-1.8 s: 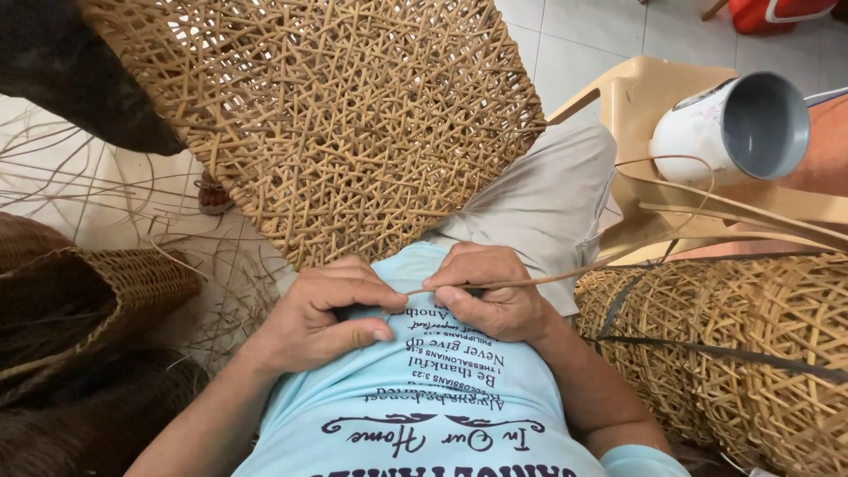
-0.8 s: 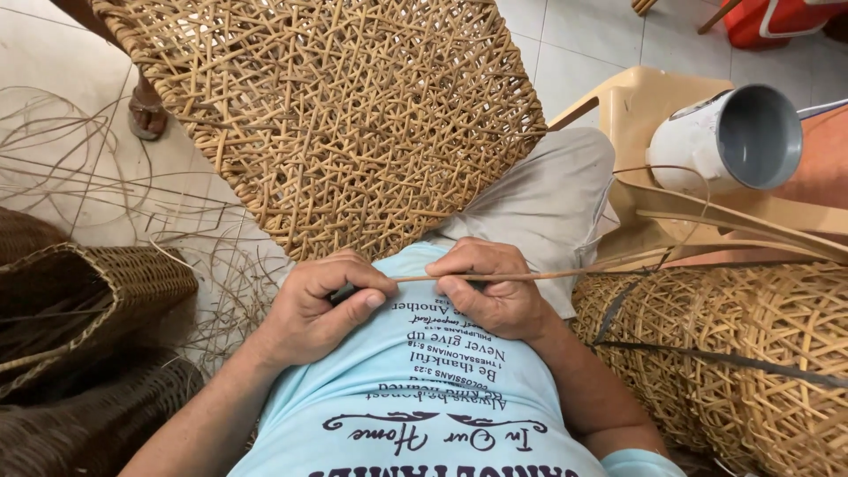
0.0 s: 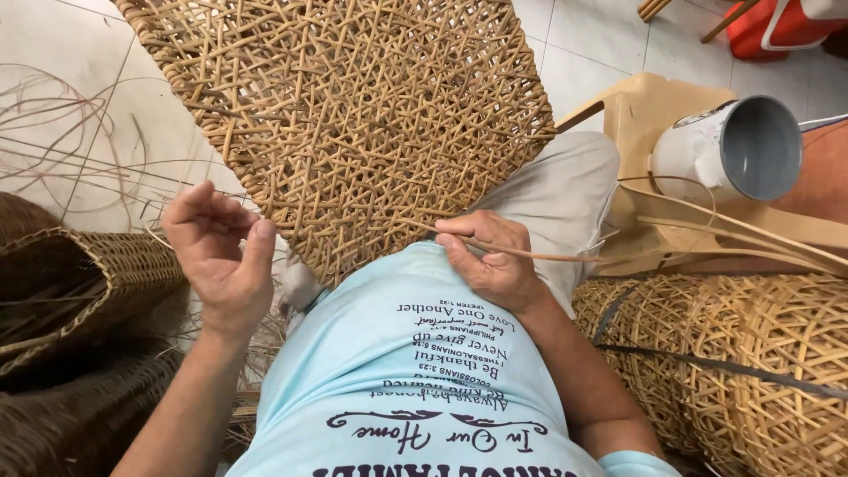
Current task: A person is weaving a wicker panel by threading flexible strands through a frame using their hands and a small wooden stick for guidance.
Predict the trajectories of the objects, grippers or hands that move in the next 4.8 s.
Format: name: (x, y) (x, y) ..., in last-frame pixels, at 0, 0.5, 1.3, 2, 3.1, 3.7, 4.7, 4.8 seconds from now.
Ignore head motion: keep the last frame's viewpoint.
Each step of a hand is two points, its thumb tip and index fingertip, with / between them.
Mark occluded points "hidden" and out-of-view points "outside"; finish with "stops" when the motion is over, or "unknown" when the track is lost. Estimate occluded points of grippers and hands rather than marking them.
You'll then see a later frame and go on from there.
left hand: (265, 218)/(204, 186) (320, 230)/(299, 196) (321, 219)/(303, 187) (317, 228)/(299, 196) (314, 221)/(298, 190) (314, 227)/(296, 194) stops
right hand: (441, 235)/(433, 222) (425, 221)/(414, 209) (425, 217)/(416, 206) (430, 215)/(422, 205) stops

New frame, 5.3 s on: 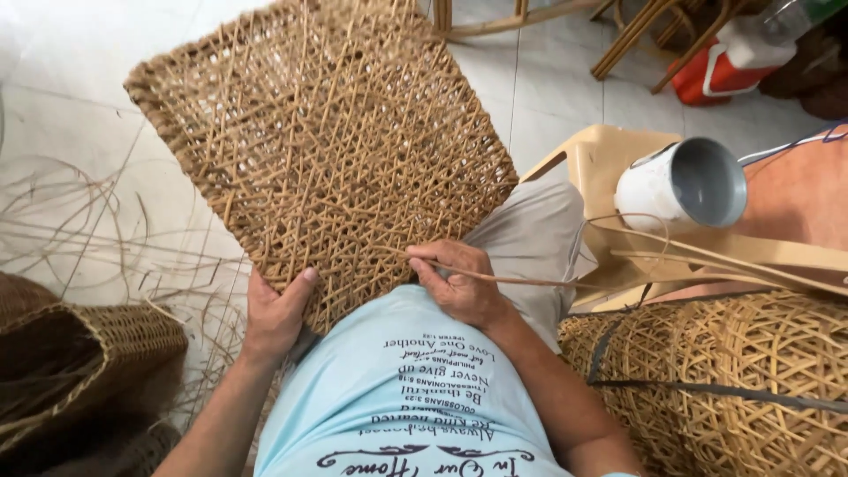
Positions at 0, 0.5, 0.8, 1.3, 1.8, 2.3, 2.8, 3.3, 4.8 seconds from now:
long thin rattan strand: (504, 280) (506, 283) (507, 282) (517, 281) (521, 250) (519, 272) (497, 268) (496, 273) (506, 270)
left hand: (305, 279)/(291, 247) (308, 283)/(294, 250) (307, 286)/(291, 254) (307, 281)/(291, 251) (319, 276)/(301, 242) (282, 282)/(236, 235) (378, 318)/(377, 299) (385, 322)/(380, 304) (386, 343)/(398, 330)
right hand: (412, 258)/(402, 247) (408, 261)/(399, 251) (412, 258)/(403, 249) (426, 255)/(417, 248) (438, 230)/(431, 226) (430, 257)/(424, 250) (401, 309)/(391, 297) (401, 308)/(397, 301) (414, 296)/(405, 300)

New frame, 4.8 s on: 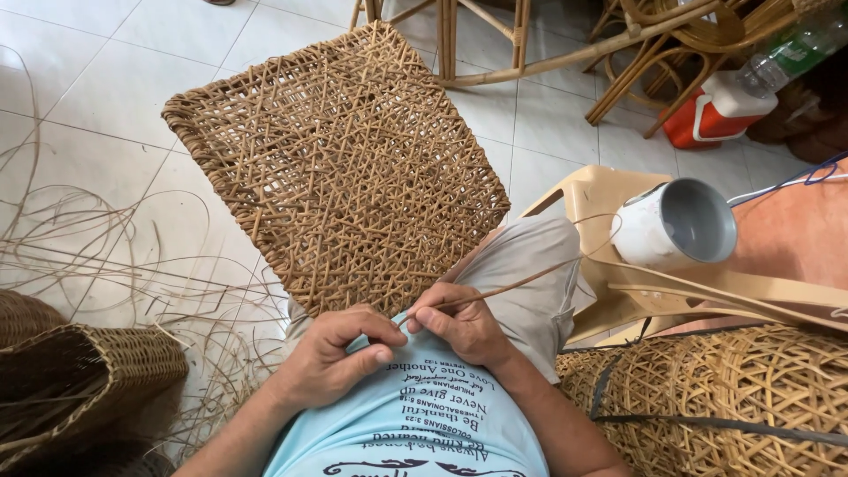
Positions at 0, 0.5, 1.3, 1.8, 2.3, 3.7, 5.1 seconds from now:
long thin rattan strand: (504, 289) (502, 289) (502, 289) (504, 286) (510, 260) (444, 234) (446, 239)
left hand: (390, 354)/(402, 343) (387, 342)/(384, 347) (393, 343)/(382, 348) (395, 342)/(388, 340) (430, 342)/(420, 297) (551, 431)/(550, 380) (542, 422)/(580, 389)
right hand: (417, 312)/(409, 316) (415, 318)/(406, 320) (414, 318)/(405, 319) (418, 311)/(410, 315) (416, 269)/(411, 276) (350, 237)/(345, 249) (345, 232)/(339, 244)

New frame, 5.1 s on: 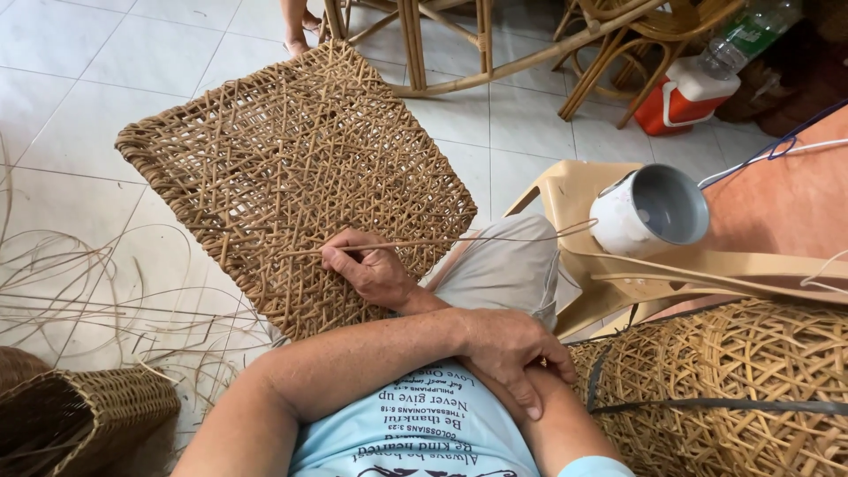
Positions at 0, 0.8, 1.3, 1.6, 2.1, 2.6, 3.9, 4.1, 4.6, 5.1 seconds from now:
left hand: (532, 417)/(568, 380) (527, 423)/(562, 384) (531, 419)/(581, 378) (528, 417)/(572, 381) (533, 421)/(590, 367) (533, 416)/(579, 373) (530, 420)/(576, 380) (528, 420)/(569, 386) (531, 423)/(589, 373) (533, 421)/(578, 377)

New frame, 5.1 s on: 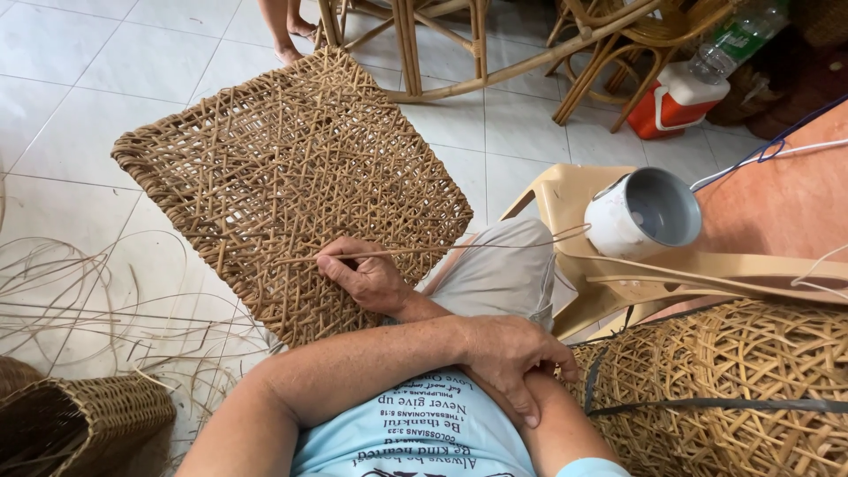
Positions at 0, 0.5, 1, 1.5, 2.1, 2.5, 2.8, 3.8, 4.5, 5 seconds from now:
long thin rattan strand: (417, 249) (417, 248) (468, 262) (470, 265) (472, 274) (473, 274) (473, 275) (470, 280) (493, 272) (485, 281)
square woven wicker panel: (298, 197) (298, 197) (298, 197) (298, 197) (298, 197) (298, 197) (298, 197) (298, 197) (298, 197) (315, 198)
left hand: (530, 423)/(575, 379) (527, 423)/(556, 388) (308, 311)/(315, 288) (357, 347)/(374, 330) (357, 334)/(358, 334) (364, 339)/(356, 338) (364, 342)/(359, 313) (364, 343)/(357, 326) (269, 293)/(170, 261) (283, 298)/(278, 274)
right hand: (321, 262)/(315, 266) (325, 261)/(318, 264) (384, 286)/(377, 294) (385, 302)/(376, 305) (383, 305)/(374, 308) (385, 306)/(377, 308) (386, 308)/(376, 309) (378, 316)/(372, 319) (417, 262)/(412, 257) (402, 266)/(398, 259)

